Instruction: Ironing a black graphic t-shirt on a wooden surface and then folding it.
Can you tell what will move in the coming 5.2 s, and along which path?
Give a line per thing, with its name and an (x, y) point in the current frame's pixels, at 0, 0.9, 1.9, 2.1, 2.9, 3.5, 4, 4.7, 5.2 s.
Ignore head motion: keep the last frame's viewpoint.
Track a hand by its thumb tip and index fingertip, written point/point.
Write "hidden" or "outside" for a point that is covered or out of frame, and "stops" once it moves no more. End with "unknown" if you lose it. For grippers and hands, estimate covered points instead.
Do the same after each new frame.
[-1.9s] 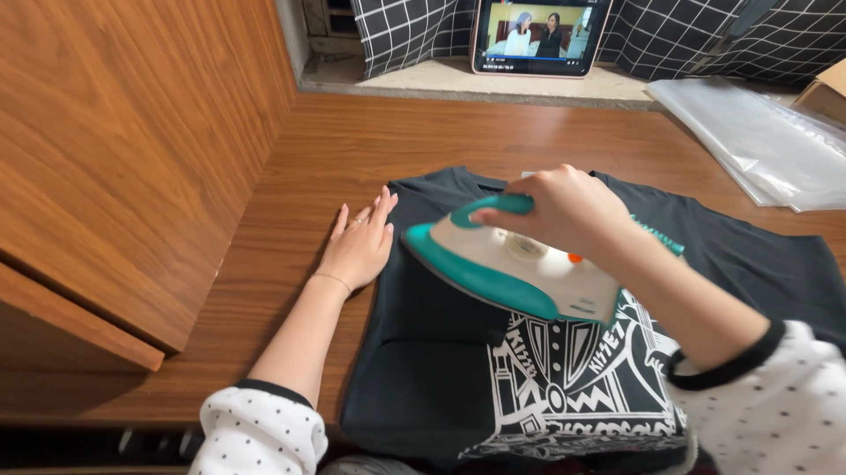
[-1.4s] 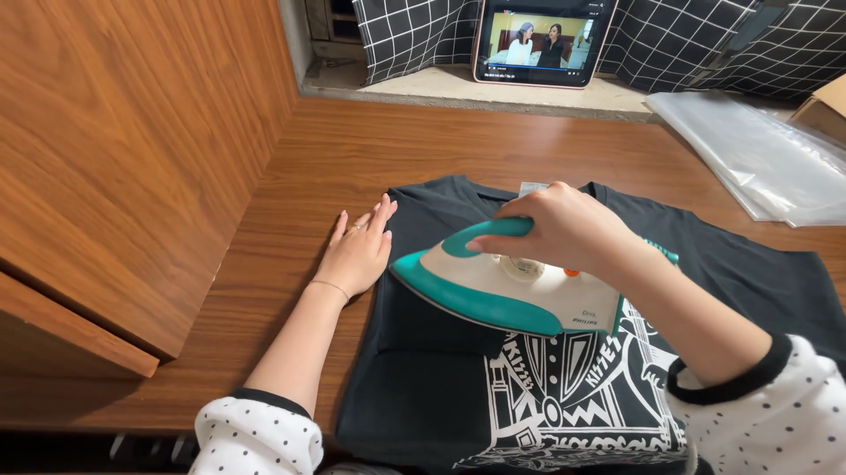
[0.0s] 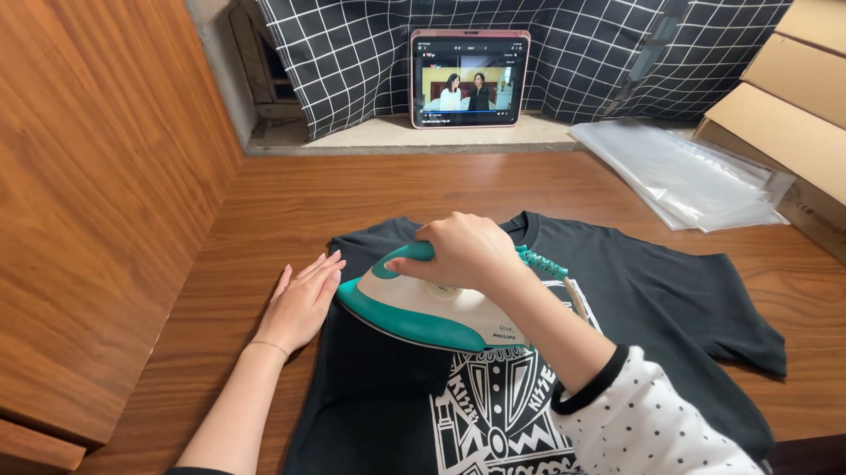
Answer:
teal and white iron: (443, 298) (432, 298) (429, 297) (423, 292) (422, 292) (423, 282) (417, 279) (415, 278) (436, 297)
left hand: (335, 274)/(347, 265) (336, 269)/(345, 260) (331, 266)/(341, 260) (331, 265)/(340, 260) (321, 259)/(319, 237) (336, 290)/(321, 254) (333, 290)/(322, 254) (331, 289)/(321, 253) (333, 268)/(342, 246)
right hand: (397, 267)/(427, 257) (393, 274)/(424, 259) (385, 272)/(413, 256) (382, 259)/(416, 246) (382, 259)/(411, 238) (379, 246)/(410, 229) (376, 243)/(408, 230) (370, 240)/(403, 229) (384, 264)/(416, 255)

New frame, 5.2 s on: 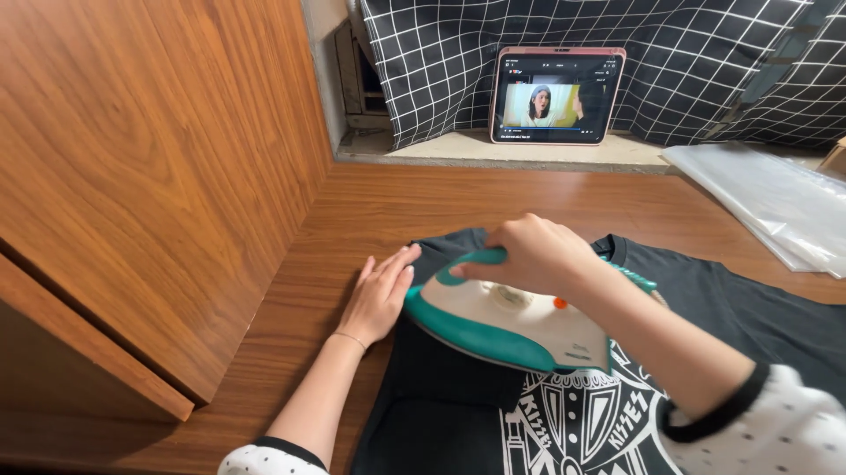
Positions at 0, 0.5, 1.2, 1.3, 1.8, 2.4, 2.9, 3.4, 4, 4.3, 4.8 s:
teal and white iron: (512, 310) (510, 328) (502, 321) (504, 323) (512, 311) (515, 309) (505, 306) (501, 306) (499, 305) (502, 324) (500, 321)
left hand: (408, 270)/(417, 250) (412, 266)/(428, 266) (413, 263)/(430, 269) stops
right hand: (463, 271)/(493, 266) (472, 303)/(496, 288) (463, 294)/(492, 278) (468, 305)/(490, 287) (472, 283)/(496, 265) (485, 274)/(513, 263) (478, 271)/(503, 253) (474, 282)/(501, 257) (470, 278)/(492, 256) (476, 300)/(488, 277) (476, 298)/(488, 273)

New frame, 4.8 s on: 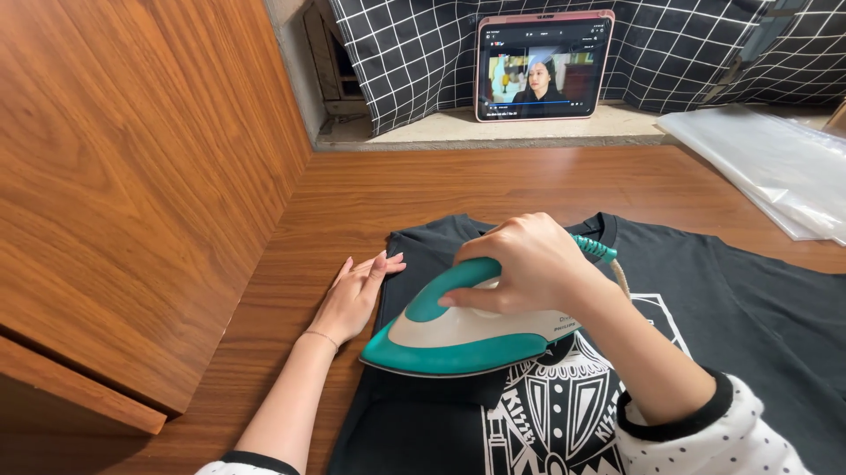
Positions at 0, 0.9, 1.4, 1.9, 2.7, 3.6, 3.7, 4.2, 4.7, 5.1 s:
teal and white iron: (476, 321) (476, 311) (480, 330) (483, 336) (492, 329) (504, 352) (505, 352) (498, 295) (485, 309) (478, 302)
left hand: (379, 255)/(408, 269) (379, 253)/(407, 269) (384, 256)/(407, 268) (384, 256)/(408, 268) (385, 257)/(409, 268) (384, 257)/(408, 268) (384, 257)/(408, 268) (384, 258)/(406, 265) (382, 266)/(401, 267) (379, 266)/(394, 252)
right hand: (448, 298)/(462, 269) (443, 288)/(462, 259) (463, 320)/(466, 287) (467, 329)/(467, 291) (468, 318)/(474, 286) (495, 347)/(482, 306) (495, 347)/(484, 305) (455, 266)/(487, 244) (446, 283)/(492, 278) (436, 279)/(468, 259)

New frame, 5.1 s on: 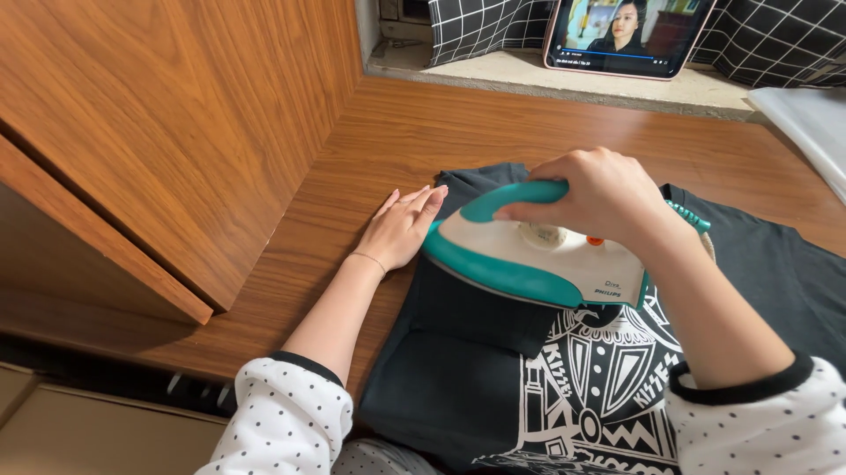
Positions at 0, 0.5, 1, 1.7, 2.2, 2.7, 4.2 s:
teal and white iron: (539, 248) (537, 281) (536, 224) (531, 235) (555, 296) (551, 254) (543, 234)
left hand: (438, 196)/(447, 188) (439, 195)/(449, 189) (445, 194)/(438, 165) (443, 194)/(446, 165) (441, 187)/(454, 196) (440, 185)/(455, 195) (440, 214)/(438, 172)
right hand: (501, 217)/(534, 203) (517, 264)/(533, 250) (505, 178)/(540, 165) (495, 192)/(529, 176) (524, 275)/(544, 245) (516, 216)/(549, 199) (515, 185)/(553, 177)

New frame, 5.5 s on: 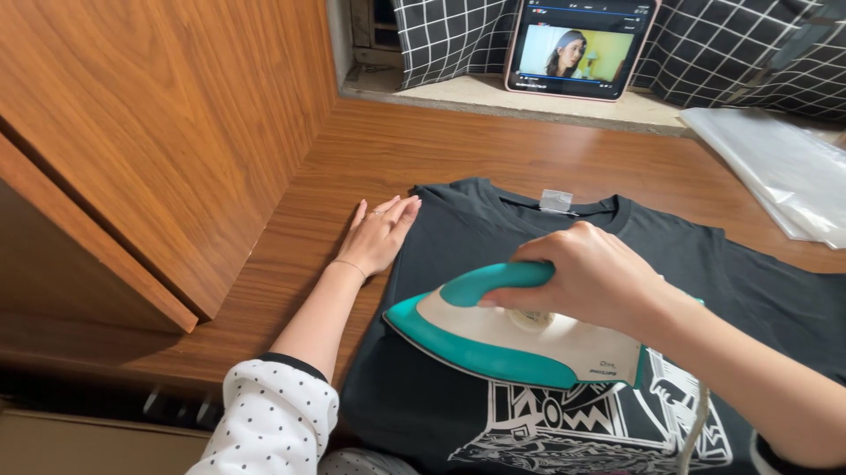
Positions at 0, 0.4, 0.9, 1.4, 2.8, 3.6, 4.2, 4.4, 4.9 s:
teal and white iron: (524, 330) (511, 258) (510, 287) (504, 250) (509, 259) (506, 253) (500, 273) (497, 267) (483, 233)
left hand: (417, 203)/(420, 199) (415, 201)/(418, 199) (416, 203)/(418, 200) (412, 202)/(415, 200) (410, 193)/(414, 197) (411, 190)/(416, 195) (413, 190)/(418, 195) (411, 190)/(416, 196) (412, 201)/(393, 182)
right hand: (492, 304)/(518, 276) (477, 220)/(512, 211) (481, 268)/(506, 246) (473, 214)/(509, 205) (487, 224)/(522, 211) (476, 220)/(510, 207) (479, 257)/(500, 231) (473, 245)/(504, 220) (457, 184)/(499, 175)

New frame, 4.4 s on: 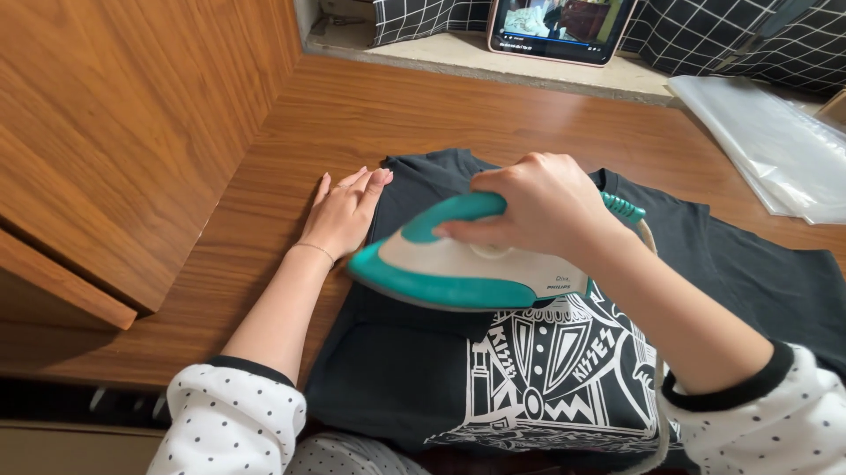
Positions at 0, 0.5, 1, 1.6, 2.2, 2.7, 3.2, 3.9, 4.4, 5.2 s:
teal and white iron: (476, 259) (461, 219) (466, 231) (484, 288) (473, 224) (471, 236) (533, 356) outside outside outside
left hand: (383, 172)/(389, 176) (384, 184)/(364, 161) (378, 176)/(382, 163) (380, 169)/(385, 182) (375, 174)/(375, 166) (378, 169)/(393, 177) (392, 176)/(401, 198) (425, 225)/(405, 196) (437, 220)/(413, 185) (447, 215)/(422, 185)
right hand: (450, 235)/(484, 207) (434, 165)/(479, 155) (421, 191)/(463, 178) (456, 267)/(487, 245) (435, 179)/(480, 166) (427, 197)/(467, 182) (517, 341)/(547, 309) outside outside outside

